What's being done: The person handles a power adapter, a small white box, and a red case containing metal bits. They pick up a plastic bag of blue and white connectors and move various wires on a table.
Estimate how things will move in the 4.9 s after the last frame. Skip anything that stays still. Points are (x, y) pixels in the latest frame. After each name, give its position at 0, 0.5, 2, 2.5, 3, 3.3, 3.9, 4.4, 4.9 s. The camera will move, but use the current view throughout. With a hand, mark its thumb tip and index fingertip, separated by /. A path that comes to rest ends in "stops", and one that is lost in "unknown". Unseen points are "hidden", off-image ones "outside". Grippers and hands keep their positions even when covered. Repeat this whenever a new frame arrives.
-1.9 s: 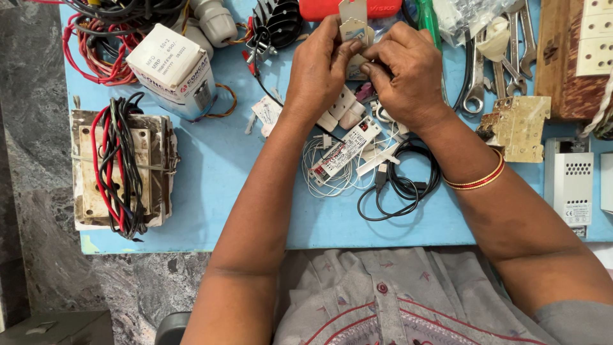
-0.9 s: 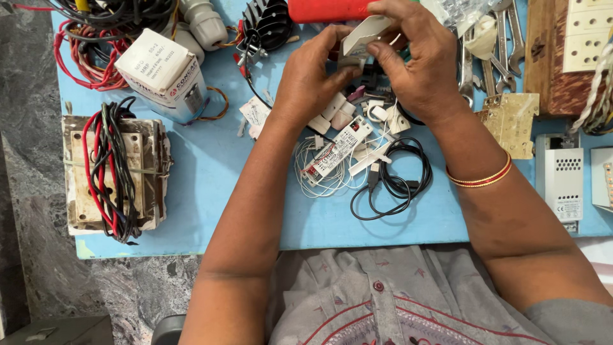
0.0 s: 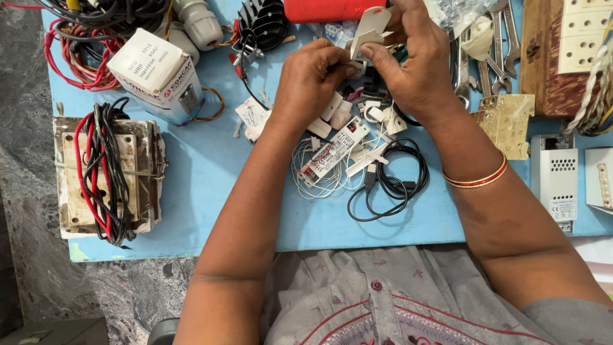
nested white L-shaped brackets: (369, 34) (372, 37) (369, 38) (364, 45) (359, 51) (358, 49) (349, 47) (357, 60) (355, 54)
white square socket: (331, 105) (331, 105) (331, 105) (331, 105) (331, 105) (331, 105) (331, 105) (331, 105) (345, 82)
left hand: (355, 71)/(347, 61) (356, 72)/(347, 62) (360, 71)/(346, 35) (357, 72)/(351, 48) (358, 70)/(351, 46) (358, 67)/(352, 44) (358, 61)/(357, 25) (349, 61)/(351, 22) (336, 49)/(337, 29)
right hand: (364, 46)/(380, 8) (368, 52)/(375, 16) (367, 52)/(377, 16) (356, 56)/(348, 45) (361, 48)/(363, 27) (357, 48)/(359, 21) (378, 41)/(368, 23) (358, 57)/(365, 26) (361, 75)/(359, 32)

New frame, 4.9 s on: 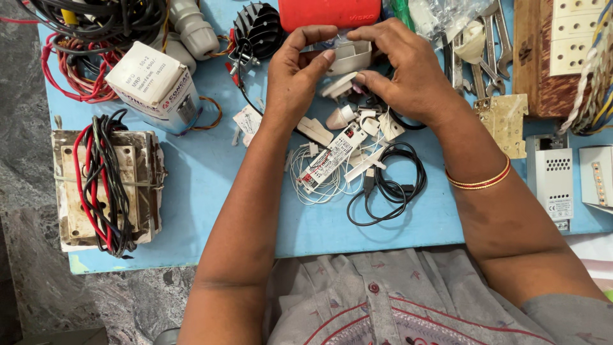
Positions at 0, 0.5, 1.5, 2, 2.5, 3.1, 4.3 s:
nested white L-shaped brackets: (349, 58) (350, 51) (354, 47) (355, 46) (349, 44) (342, 40) (345, 40)
left hand: (330, 52)/(331, 33) (353, 73)/(343, 23) (354, 65)/(348, 29) (353, 62)/(346, 27) (334, 48)/(335, 26) (346, 59)/(338, 44) (349, 62)/(343, 23)
right hand: (355, 78)/(353, 36) (378, 39)/(371, 31) (359, 65)/(368, 34) (359, 63)/(370, 34) (356, 61)/(364, 35) (349, 66)/(365, 32) (346, 64)/(364, 41)

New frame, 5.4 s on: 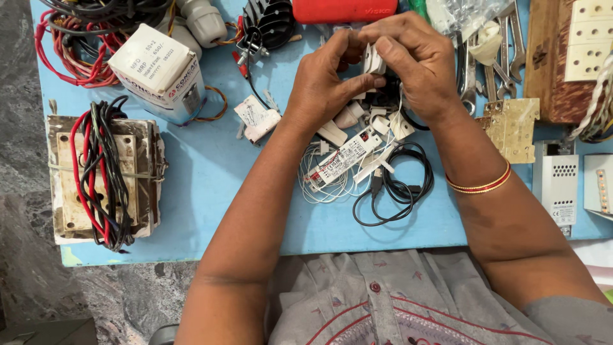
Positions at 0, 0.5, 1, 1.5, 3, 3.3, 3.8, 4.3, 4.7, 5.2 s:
nested white L-shaped brackets: (374, 59) (368, 54) (370, 55) (371, 56) (382, 17) (383, 14) (388, 15) (377, 25) (507, 5) outside
left hand: (386, 82)/(364, 46) (384, 81)/(358, 50) (384, 81)/(367, 53) (384, 80)/(367, 50) (343, 31)/(341, 8) (347, 37)/(344, 22) (345, 31)/(345, 14) (354, 30)/outside (360, 30)/outside (365, 40)/(363, 20)
right hand: (380, 41)/(367, 40) (370, 48)/(361, 38) (369, 47)/(365, 16) (368, 46)/(367, 18) (389, 35)/(390, 2) (389, 30)/outside (391, 35)/outside (383, 48)/(396, 1) (493, 15)/outside outside

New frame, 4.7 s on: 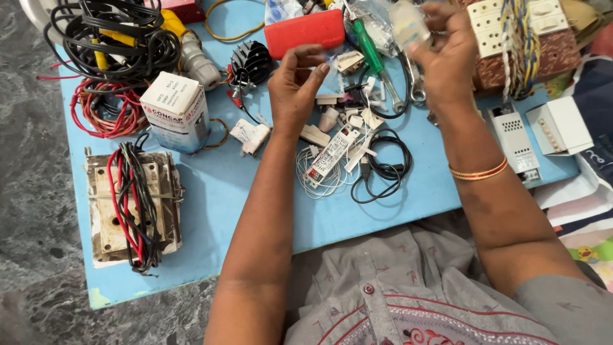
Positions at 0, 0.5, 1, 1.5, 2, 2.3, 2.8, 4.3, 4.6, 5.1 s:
nested white L-shaped brackets: (408, 26) outside outside stops
red screwdriver bit case: (305, 34) (305, 34) (305, 34) (296, 19) (310, 24) (314, 24) (305, 26) (328, 16) (331, 19) (321, 18)
left hand: (325, 66)/(316, 48) (330, 71)/(326, 59) (321, 57)/(315, 44) (307, 50)/(292, 27) (306, 47)/(287, 35) (294, 49)/(284, 43) (288, 48)/(280, 44) (315, 60)/(285, 24) (327, 70)/(292, 25) (318, 63)/(283, 24)
right hand: (407, 41)/(421, 7) outside outside (323, 47)/outside (324, 21)/(326, 11) (325, 21)/(329, 5) (319, 59)/(316, 21) (345, 10)/outside (341, 12)/(345, 3) (348, 1)/outside

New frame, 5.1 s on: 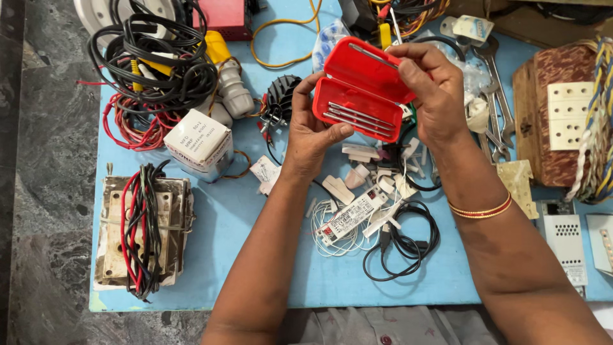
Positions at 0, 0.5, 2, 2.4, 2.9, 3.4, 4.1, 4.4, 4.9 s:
red screwdriver bit case: (365, 90) (338, 94) (259, 12) (260, 37) (256, 75) stops
black socket insert: hidden hidden hidden hidden hidden (373, 143) (368, 166) (378, 149) (367, 145)
white square socket: (360, 152) (360, 152) (360, 152) (360, 152) (360, 152) (360, 152) (304, 134) (317, 145) (322, 146)
left hand: (352, 130)/(324, 75) (331, 108)/(302, 80) (369, 118)/(360, 102) (362, 114)/(356, 107) (337, 109)/(336, 96) (349, 125)/(339, 105) (325, 130)/(316, 124) (339, 132)/(334, 126) (362, 160)/(363, 121)
right hand: (402, 69)/(397, 55) (349, 118)/(348, 84) (278, 30)/(262, 15) (269, 73)/(251, 55) (350, 102)/(346, 100) (393, 103)/(391, 96) (365, 175)/(371, 152) (384, 156)/(385, 133) (385, 155)/(391, 134)

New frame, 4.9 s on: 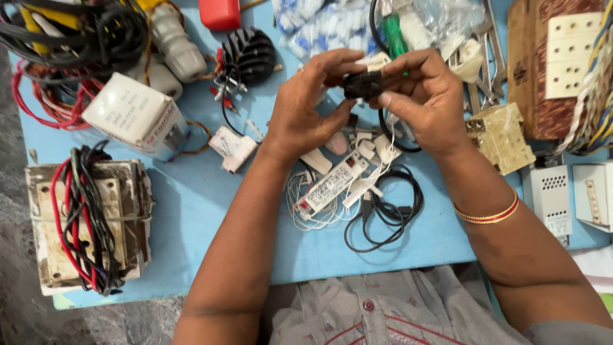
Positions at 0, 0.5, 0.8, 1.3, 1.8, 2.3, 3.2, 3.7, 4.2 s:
black socket insert: (362, 84) (362, 80) (369, 76) (379, 68) (378, 54) (378, 54) (378, 54) (319, 88) (300, 102)
white square socket: (306, 91) (312, 91) (312, 91) (313, 93) (342, 86) (348, 97) (308, 70) (263, 58) (272, 60)
green-handled screwdriver: (395, 36) (395, 36) (395, 36) (395, 36) (395, 36) (395, 36) (395, 36) (344, 93) (322, 98)
clear plastic bag: (444, 19) (444, 19) (444, 19) (444, 19) (444, 19) hidden hidden (371, 50) (386, 66)
thick black cable: (375, 29) (375, 29) (375, 29) (375, 29) (375, 29) hidden hidden (436, 66) (427, 59)
left hand: (357, 103)/(356, 53) (356, 98)/(328, 28) (349, 95)/(320, 36) (327, 104)/(317, 55) (335, 76)/(329, 42) (341, 76)/(343, 63) (313, 65)/(326, 40) (264, 47)/(260, 23) (276, 45)/(272, 26)
right hand: (383, 96)/(391, 68) (375, 103)/(377, 69) (380, 96)/(388, 65) (383, 80)/(396, 59) (375, 94)/(373, 66) (358, 108)/(362, 76) (379, 88)/(379, 72) (341, 123)/(336, 81) (348, 125)/(336, 119)

